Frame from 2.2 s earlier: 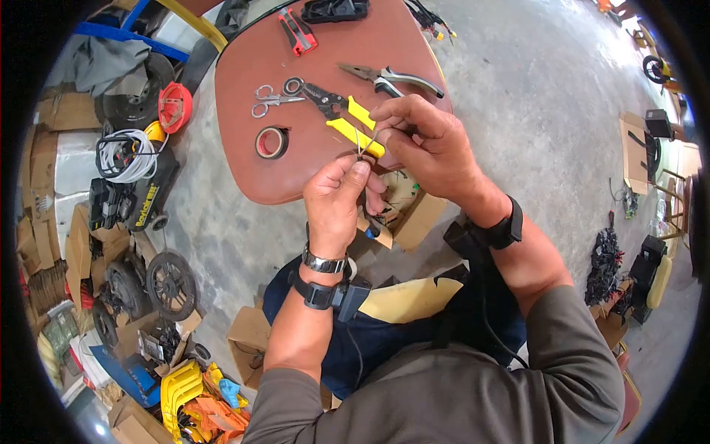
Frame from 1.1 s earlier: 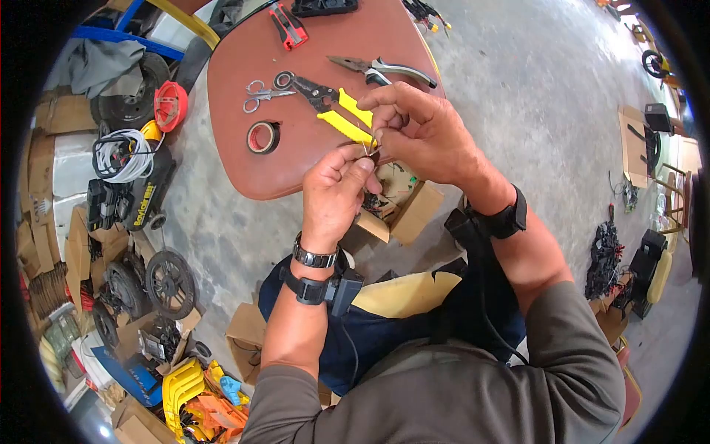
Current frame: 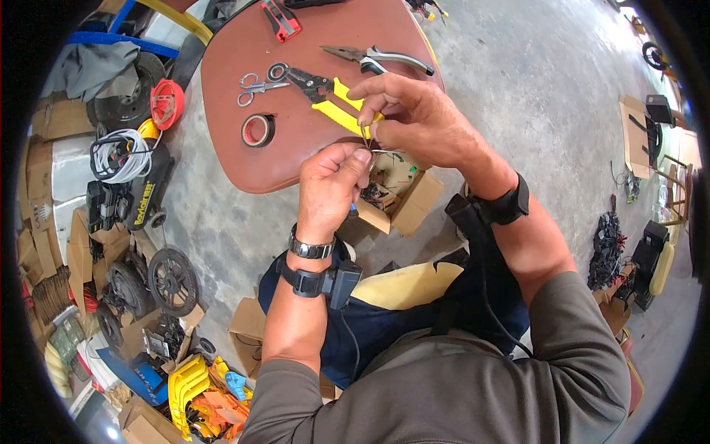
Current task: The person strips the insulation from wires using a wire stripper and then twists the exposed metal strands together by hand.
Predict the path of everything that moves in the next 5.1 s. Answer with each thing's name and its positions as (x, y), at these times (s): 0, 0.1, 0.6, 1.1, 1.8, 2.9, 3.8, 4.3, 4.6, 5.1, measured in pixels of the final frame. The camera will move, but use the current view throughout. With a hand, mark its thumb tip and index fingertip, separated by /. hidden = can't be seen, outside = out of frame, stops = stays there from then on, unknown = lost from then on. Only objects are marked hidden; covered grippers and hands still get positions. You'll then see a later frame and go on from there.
short black cable with stripped wire ends and blue connector: (369, 151) (370, 152) (372, 155) (374, 160) (375, 190) (381, 193) (382, 181) (381, 180) (377, 185) (384, 183)
left hand: (363, 151)/(372, 160) (364, 152)/(373, 161) (369, 156)/(375, 167) (373, 167)/(378, 172) (377, 196)/(371, 192) (372, 198)/(385, 194) (380, 188)/(381, 179) (376, 185)/(377, 177) (373, 194)/(372, 183) (373, 187)/(372, 179)
right hand: (376, 126)/(354, 100) (376, 133)/(352, 105) (377, 137)/(352, 113) (380, 142)/(357, 119) (400, 177)/(377, 145) (405, 173)/(385, 155) (407, 158)/(389, 145) (405, 174)/(388, 161) (399, 156)/(389, 149) (411, 164)/(402, 153)

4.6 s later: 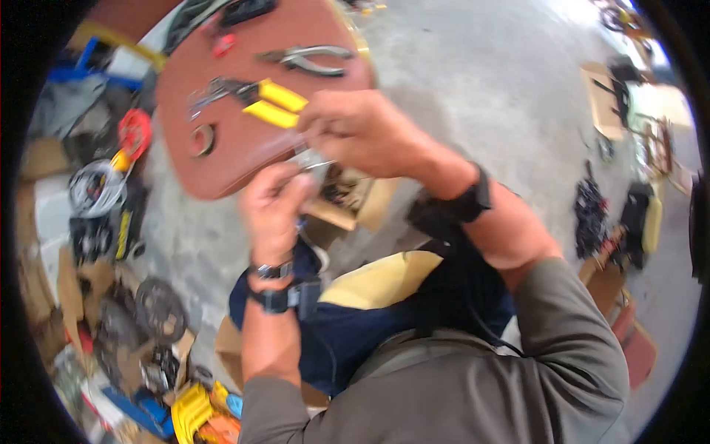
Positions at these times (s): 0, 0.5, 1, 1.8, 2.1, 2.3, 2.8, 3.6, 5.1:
short black cable with stripped wire ends and blue connector: (304, 169) (310, 165) (312, 170) (310, 170) (309, 169) (310, 171) (312, 172) (313, 195) (299, 185)
left hand: (306, 180)/(304, 170) (305, 174)/(304, 166) (311, 176)/(313, 174) (310, 177)/(309, 171) (309, 176)/(309, 169) (311, 178)/(310, 170) (313, 181)/(312, 175) (310, 200)/(309, 195) (304, 194)/(294, 182)
right hand: (317, 135)/(306, 130) (329, 140)/(316, 130) (329, 136)/(315, 132) (325, 145)/(314, 140) (325, 154)/(311, 148) (325, 146)/(313, 139) (325, 146)/(313, 139) (348, 133)/(337, 126) (321, 176)/(310, 165)

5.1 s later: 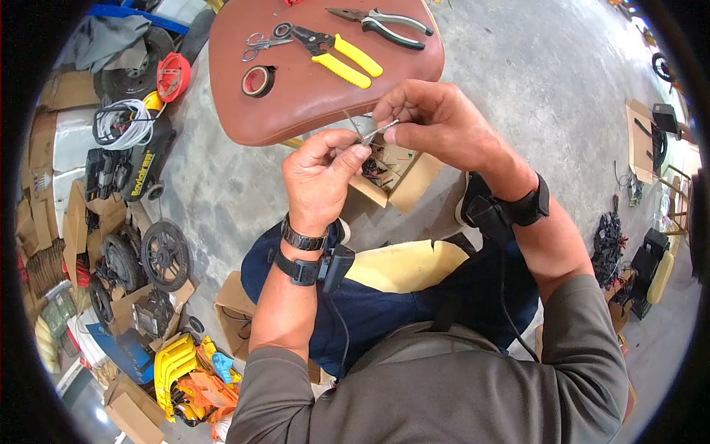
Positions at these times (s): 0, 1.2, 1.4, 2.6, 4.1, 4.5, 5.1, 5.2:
short black cable with stripped wire ends and blue connector: (362, 141) (363, 141) (363, 141) (363, 137) (374, 143) stops
left hand: (363, 151)/(355, 138) (365, 152)/(357, 140) (366, 151)/(358, 140) (364, 145)/(361, 136) (378, 152)/(370, 143) stops
right hand: (390, 135)/(380, 122) (392, 126)/(378, 107) (392, 125)/(378, 106) (390, 127)/(391, 123) (396, 117)/(382, 106) stops

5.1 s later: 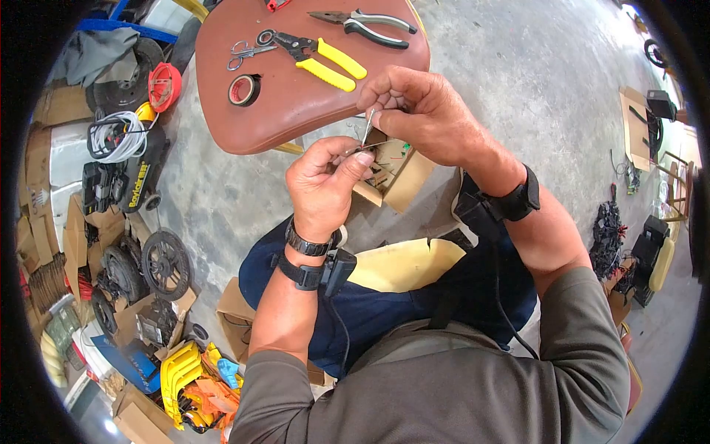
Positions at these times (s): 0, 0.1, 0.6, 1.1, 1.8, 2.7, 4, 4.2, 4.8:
short black cable with stripped wire ends and blue connector: (362, 148) (361, 148) (351, 148) (346, 144) (357, 146) (362, 152) (345, 139) (356, 142) (358, 141)
left hand: (364, 156)/(359, 147) (364, 156)/(360, 149) (356, 154)/(357, 146) (339, 142)/(355, 139) (350, 149)/(364, 149) (359, 158)/(362, 154) (346, 147)/(340, 135) (356, 149)/(351, 140) (357, 150)/(357, 141)
right hand: (376, 118)/(365, 111) (376, 119)/(363, 111) (377, 118)/(360, 105) (371, 113)/(360, 107) (375, 118)/(361, 106) (378, 139)/(377, 142) (395, 101)/(391, 102) (378, 109)/(369, 106) (378, 119)/(370, 114)

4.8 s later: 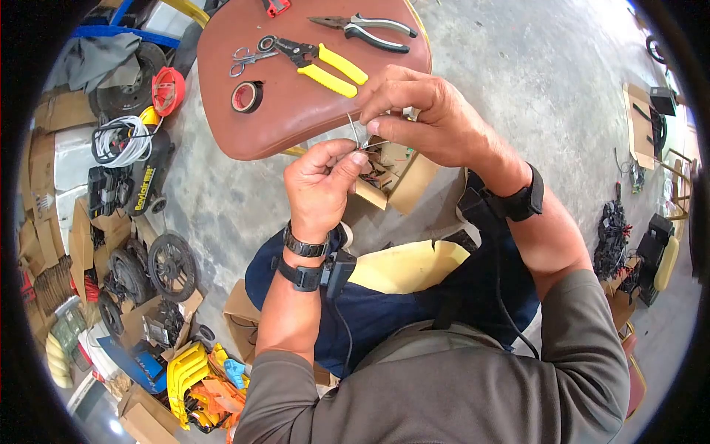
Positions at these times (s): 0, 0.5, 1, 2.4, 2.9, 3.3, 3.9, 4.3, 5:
short black cable with stripped wire ends and blue connector: (359, 149) (346, 140) (340, 138) (344, 140) (355, 149) (366, 152) (359, 160) (363, 170) (352, 155)
left hand: (359, 156)/(358, 148) (345, 147)/(347, 140) (340, 144)/(339, 135) (350, 146)/(341, 138) (363, 156)/(359, 148) (369, 161)/(365, 153) (357, 168)/(354, 164) (362, 177)/(361, 172) (350, 159)/(349, 156)
right hand: (378, 127)/(371, 122) (376, 132)/(368, 127) (372, 147)/(365, 141) (373, 136)/(363, 128) (375, 138)/(366, 129) (374, 123)/(374, 119) (397, 143)/(395, 139) (382, 149)/(376, 149) (380, 144)/(379, 141)

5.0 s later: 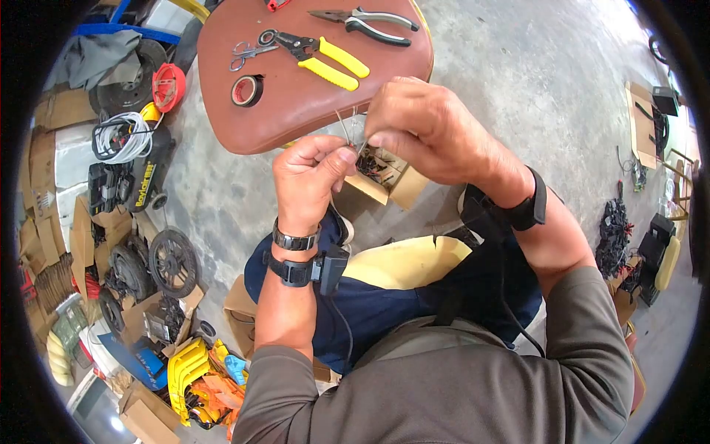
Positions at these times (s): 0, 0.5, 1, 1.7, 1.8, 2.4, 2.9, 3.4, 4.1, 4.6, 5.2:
short black cable with stripped wire ends and blue connector: (353, 148) (333, 140) (343, 145) (369, 164) (370, 167) (330, 146) (340, 146) (353, 150) (346, 149) (349, 151) (360, 152)
left hand: (350, 152)/(350, 149) (330, 145)/(332, 134) (342, 153)/(341, 144) (370, 173)/(365, 167) (370, 173)/(365, 167) (319, 152)/(331, 145) (331, 156)/(341, 143) (360, 159)/(349, 151) (337, 158)/(342, 143) (346, 157)/(349, 147) (367, 162)/(356, 159)
right hand: (381, 136)/(380, 133) (379, 133)/(384, 133) (385, 128)/(385, 128) (390, 134)/(392, 134) (391, 136)/(390, 138) (362, 157)/(344, 127) (368, 148)/(359, 141) (373, 140)/(376, 144) (368, 153)/(359, 140) (371, 150)/(369, 145) (362, 133)/(369, 137)

